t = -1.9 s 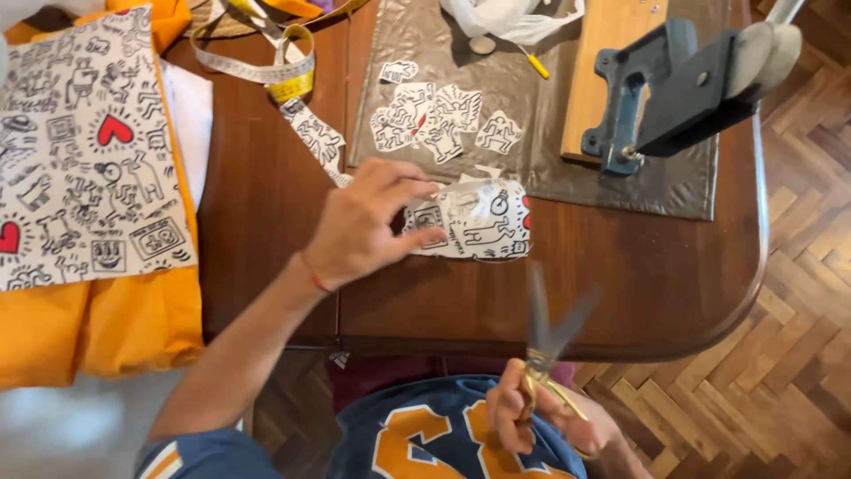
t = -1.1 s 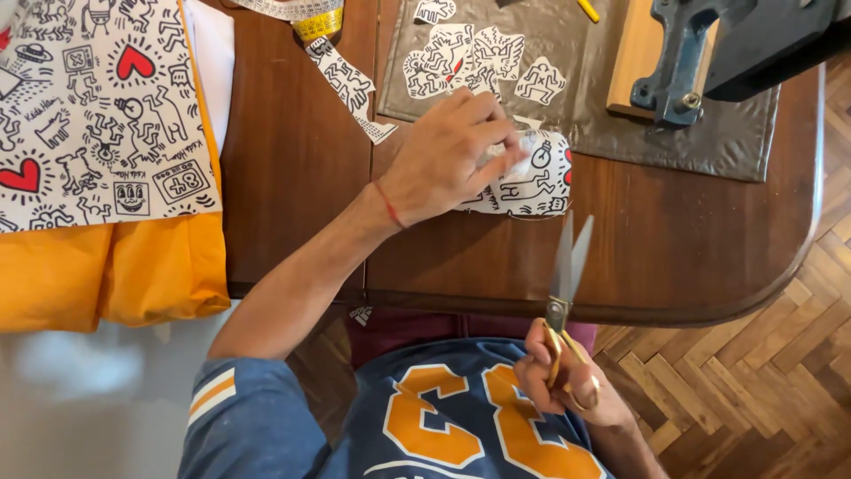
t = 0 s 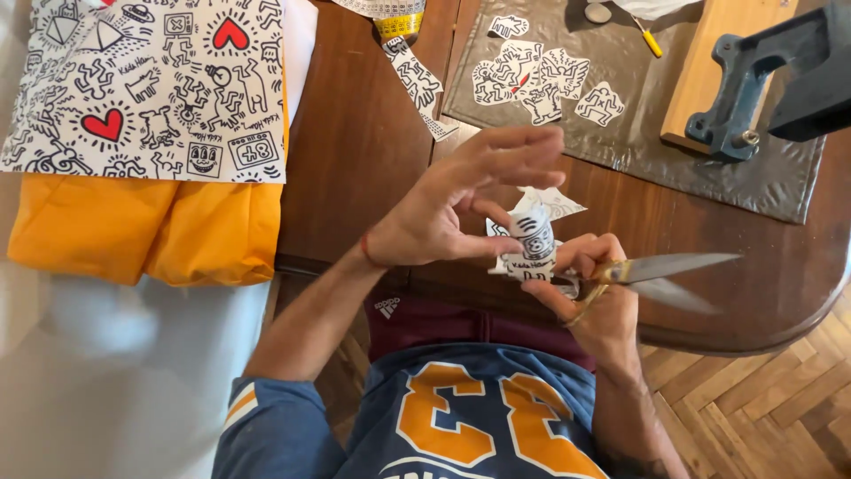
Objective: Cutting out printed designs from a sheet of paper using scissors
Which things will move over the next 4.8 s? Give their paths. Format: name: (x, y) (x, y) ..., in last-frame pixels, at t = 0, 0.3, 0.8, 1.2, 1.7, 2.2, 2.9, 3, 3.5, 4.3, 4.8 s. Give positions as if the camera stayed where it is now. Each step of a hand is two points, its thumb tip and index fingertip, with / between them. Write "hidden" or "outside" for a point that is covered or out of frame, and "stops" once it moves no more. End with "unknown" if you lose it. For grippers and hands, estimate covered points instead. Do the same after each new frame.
gold-handled scissors: (616, 273) (643, 334) (613, 314) (510, 334) (497, 336) (655, 312) (594, 63) (573, 61) (545, 26) (560, 25) (558, 99)
ragged doodle-printed sheet: (529, 237) (536, 240) (499, 238) (496, 242) (492, 252) (463, 245) (469, 232) (468, 228) (467, 218) (467, 220) (456, 213)
left hand: (524, 248)/(546, 154) (524, 268)/(514, 215) (491, 235)/(480, 226) (472, 215)/(478, 212) (471, 220)/(467, 225) (395, 199)/(395, 204) (437, 200)/(437, 198) (438, 199)/(438, 197) (433, 198)/(438, 197) (432, 198)/(436, 197) (407, 173)/(420, 189)
right hand: (527, 283)/(575, 267) (520, 287)/(587, 301) (584, 358)/(585, 349) (521, 386)/(502, 387) (508, 388)/(500, 397) (617, 376)/(593, 330) (544, 125)/(609, 71) (540, 117)/(590, 67) (511, 91)/(557, 34) (529, 77)/(556, 37) (549, 156)/(537, 196)

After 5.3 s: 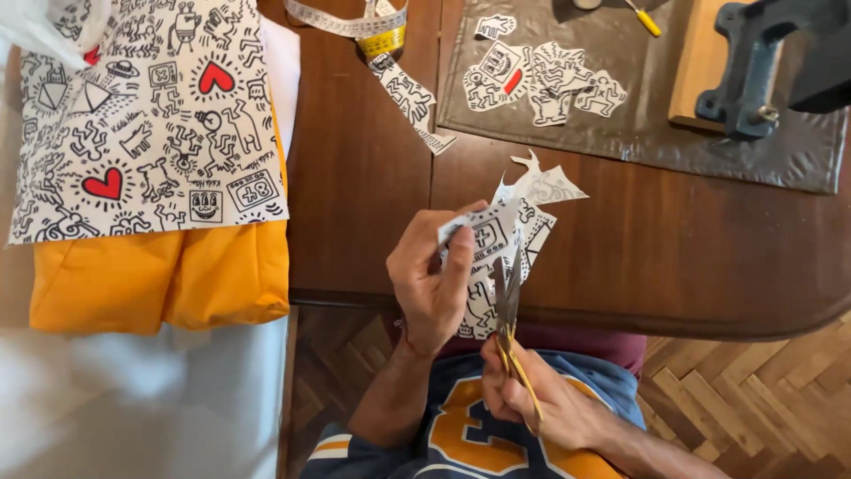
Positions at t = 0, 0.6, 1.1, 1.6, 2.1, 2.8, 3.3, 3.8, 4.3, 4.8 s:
gold-handled scissors: (505, 326) (521, 317) (533, 315) (542, 316) (547, 315) (567, 323) (579, 323) stops
ragged doodle-printed sheet: (503, 246) (508, 274) (501, 278) (513, 283) (519, 288) (527, 264) (545, 255) stops
left hand: (465, 230)/(478, 215) (505, 269)/(486, 261) (522, 261)/(492, 209) (535, 269)/(509, 204) (543, 280)/(518, 207) (542, 254)/(536, 264) (563, 265)/(544, 264) (563, 265)/(540, 266) (569, 263)/(539, 267) (573, 262)/(541, 271)
right hand: (510, 386)/(498, 380) (514, 384)/(514, 365) (526, 380)/(534, 366) (532, 375)/(540, 364) (526, 361)/(546, 362) (562, 383)/(564, 367) (579, 395)/(574, 366) (582, 391)/(581, 367) (586, 388)/(581, 368) (574, 380)/(586, 370)

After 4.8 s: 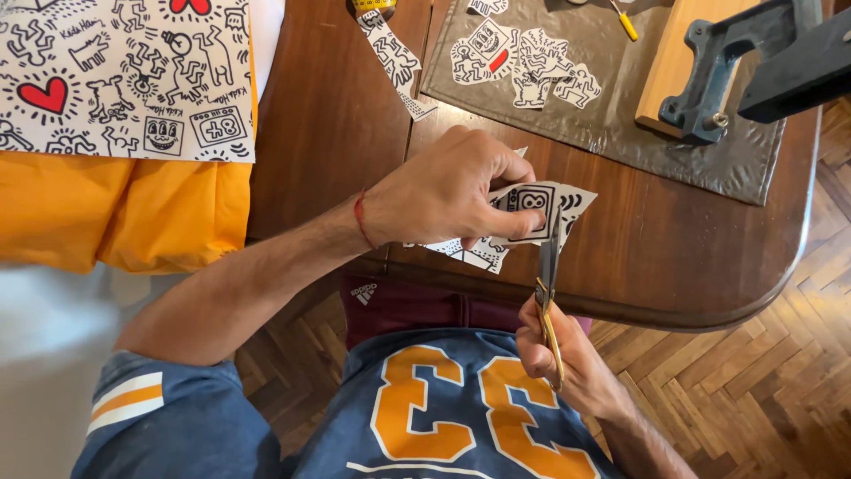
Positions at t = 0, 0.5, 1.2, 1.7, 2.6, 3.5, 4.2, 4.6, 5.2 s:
gold-handled scissors: (544, 291) (543, 289) (545, 287) (537, 278) (616, 237) (513, 317) (527, 295) stops
ragged doodle-printed sheet: (521, 218) (524, 221) (525, 234) (514, 233) (475, 217) (491, 173) (508, 194) stops
left hand: (544, 222)/(513, 231) (545, 233)/(511, 239) (543, 255)/(517, 262) (530, 247)/(507, 251) (490, 157)/(494, 118) (511, 216)/(496, 219) (528, 250)/(502, 233) (527, 248)/(501, 235) (529, 256)/(499, 248)
right hand: (529, 344)/(539, 341) (525, 342)/(536, 336) (531, 340)/(535, 329) (514, 313)/(528, 316) (517, 251)/(565, 259) (517, 353)/(490, 341) (520, 349)/(507, 334) (519, 350)/(517, 339) (517, 352)/(515, 338)

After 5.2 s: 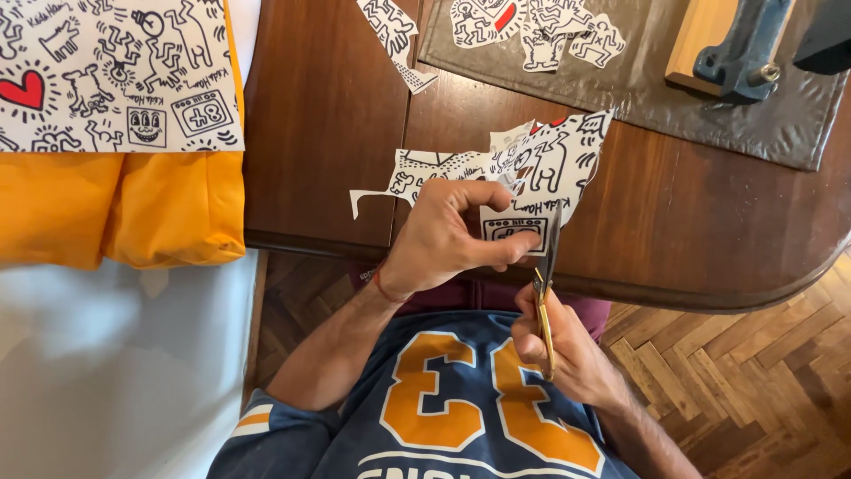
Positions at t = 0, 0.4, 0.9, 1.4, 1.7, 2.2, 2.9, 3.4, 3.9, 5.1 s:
gold-handled scissors: (541, 285) (540, 284) (539, 288) (532, 300) (536, 301) (539, 299) (535, 292) (538, 288) (537, 288) (550, 301)
ragged doodle-printed sheet: (519, 173) (517, 172) (532, 185) (540, 200) (545, 204) (548, 207) (548, 199) (551, 199) (548, 200) (516, 197)
rectangular '84' cutout: hidden hidden hidden hidden hidden hidden hidden hidden (518, 244) (591, 45)
left hand: (537, 243)/(503, 235) (532, 255)/(493, 252) (522, 219)/(521, 221) (513, 242)/(480, 242) (515, 245)/(490, 241) (522, 250)/(482, 250) (532, 231)/(504, 239) (533, 232)/(516, 240) (536, 236)/(513, 245) (587, 54)/(616, 24)
right hand: (526, 344)/(526, 325) (526, 348)/(525, 324) (519, 346)/(529, 329) (528, 368)/(525, 340) (528, 369)/(526, 342) (519, 352)/(530, 340) (519, 352)/(524, 333) (521, 348)/(527, 332) (521, 340)/(529, 328) (543, 354)/(539, 335)

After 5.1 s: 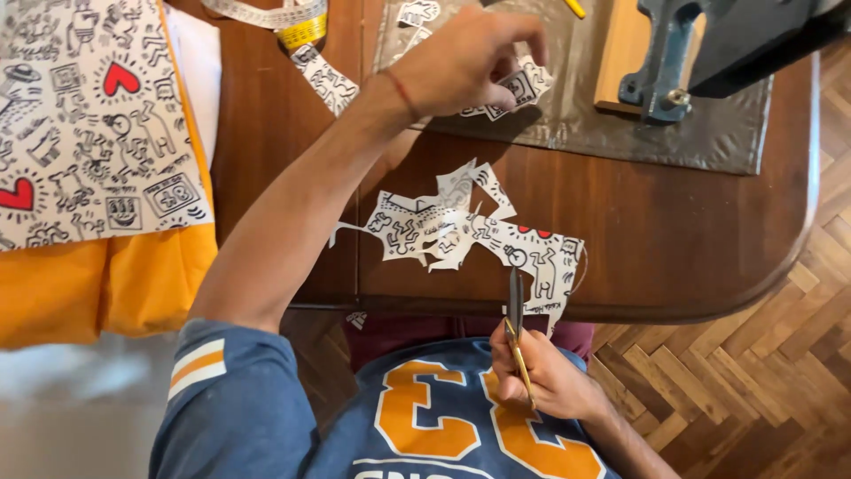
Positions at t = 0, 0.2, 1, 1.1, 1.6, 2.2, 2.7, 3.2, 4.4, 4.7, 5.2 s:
gold-handled scissors: (513, 333) (541, 339) (607, 335) (604, 335) (689, 344) (594, 351) (529, 348) (535, 332) (535, 339) stops
ragged doodle-printed sheet: (472, 233) (472, 233) (472, 233) (472, 233) (472, 233) (483, 237) (528, 236) (539, 274) stops
left hand: (513, 99)/(532, 71) (534, 74)/(561, 34) (473, 135)/(468, 119) (473, 133)/(470, 115) (473, 128)/(474, 102) (533, 271)/(547, 213) (520, 258)/(531, 245) (530, 301)/(509, 309) (540, 304)/(508, 331) (543, 306)/(513, 324) (537, 303)/(516, 317)
right hand: (505, 388)/(511, 365) (525, 393)/(529, 370) (591, 401)/(584, 368) (587, 402)/(580, 369) (665, 421)/(632, 361) (579, 410)/(557, 376) (519, 404)/(515, 381) (520, 388)/(508, 376) (517, 395)/(518, 395) (513, 390)/(516, 397) (508, 388)/(510, 369)

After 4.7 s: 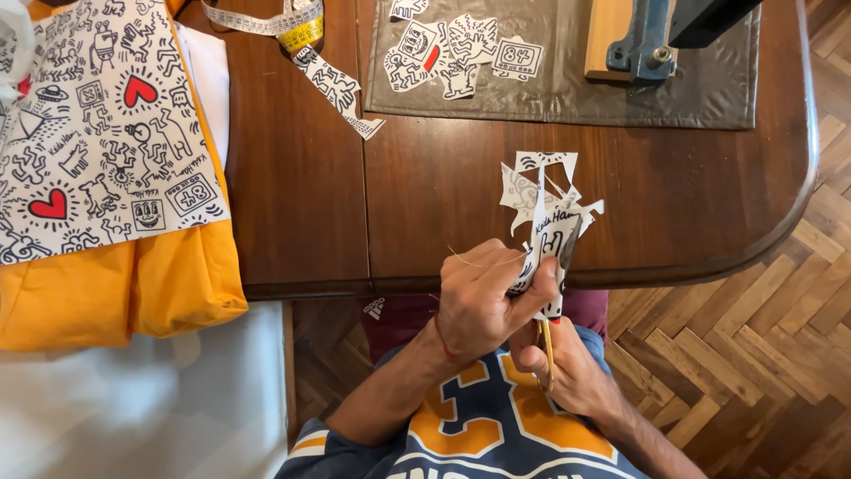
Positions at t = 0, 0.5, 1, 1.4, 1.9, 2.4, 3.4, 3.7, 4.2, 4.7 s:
gold-handled scissors: (549, 306) (549, 307) (545, 299) (546, 297) (548, 303) (551, 303) (548, 322) (537, 323) (542, 319) (547, 318)
ragged doodle-printed sheet: (549, 239) (546, 237) (531, 235) (525, 238) (519, 238) (519, 244) (528, 240) (505, 248) (495, 264) (489, 249)
left hand: (552, 261)/(525, 285) (546, 258)/(527, 278) (526, 248)/(525, 247) (520, 252)/(516, 250) (513, 253)/(492, 260) (519, 258)/(462, 254) (514, 315)/(541, 260) (518, 299)/(494, 240) (519, 265)/(511, 272) (515, 262)/(504, 265)
right hand: (531, 354)/(536, 367) (526, 353)/(528, 340) (524, 344)/(541, 340) (536, 350)/(543, 340) (539, 356)/(549, 346) (533, 349)/(551, 345) (545, 391)/(532, 374) (534, 387)/(534, 367) (533, 384)/(534, 355) (531, 372)/(544, 355)

